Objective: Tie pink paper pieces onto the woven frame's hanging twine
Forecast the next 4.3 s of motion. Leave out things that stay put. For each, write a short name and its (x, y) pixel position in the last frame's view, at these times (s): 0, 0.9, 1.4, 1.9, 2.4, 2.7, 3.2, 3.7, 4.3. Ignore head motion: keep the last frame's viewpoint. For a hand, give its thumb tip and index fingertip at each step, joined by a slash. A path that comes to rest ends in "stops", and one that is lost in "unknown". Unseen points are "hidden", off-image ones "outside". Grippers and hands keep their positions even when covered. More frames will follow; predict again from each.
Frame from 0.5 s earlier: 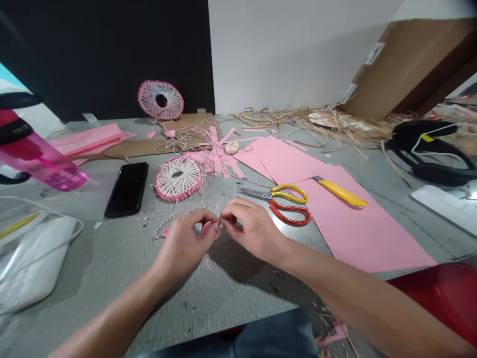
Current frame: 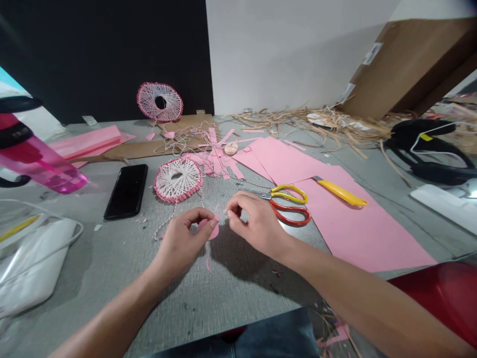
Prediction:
pink paper petal: (211, 230) (219, 220) (233, 204) (234, 205) (228, 221) (226, 225) (225, 227) (225, 227) (229, 219)
left hand: (216, 220)/(216, 226) (209, 213)/(209, 211) unknown
right hand: (231, 211)/(231, 218) (223, 213)/(223, 213) (232, 199)/(231, 196) (231, 198)/(231, 199) (223, 216)/(221, 220) (221, 219)/(220, 225) (221, 220)/(220, 226) stops

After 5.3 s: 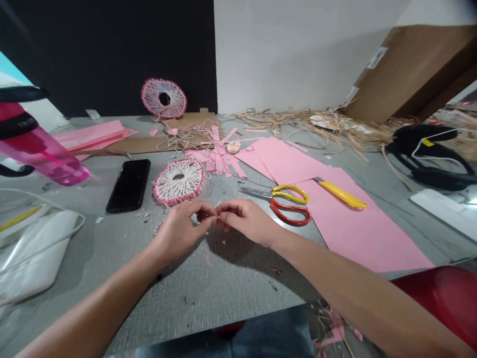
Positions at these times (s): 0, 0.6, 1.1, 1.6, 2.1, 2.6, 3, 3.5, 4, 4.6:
left hand: (212, 215)/(214, 220) (212, 214)/(215, 216) (212, 214)/(216, 217) (212, 215)/(217, 218) (211, 214)/(216, 216) (211, 212)/(215, 216) (211, 211)/(215, 217) (186, 193)/(192, 184) (146, 178)/(154, 173) (142, 181)/(147, 182)
right hand: (220, 216)/(215, 221) (220, 218)/(218, 222) (220, 218)/(221, 224) (219, 218)/(221, 224) (219, 216)/(220, 222) (218, 215)/(222, 222) (215, 216)/(222, 225) (222, 213)/(226, 219) (220, 217)/(221, 227) (239, 194)/(236, 199)

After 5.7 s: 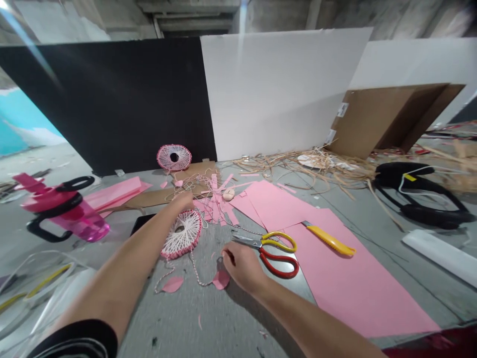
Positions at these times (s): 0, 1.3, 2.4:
pink paper petal: (221, 280) (221, 280) (176, 308)
right hand: (226, 254)/(222, 260) (225, 253)/(221, 260) (182, 249)/(177, 214)

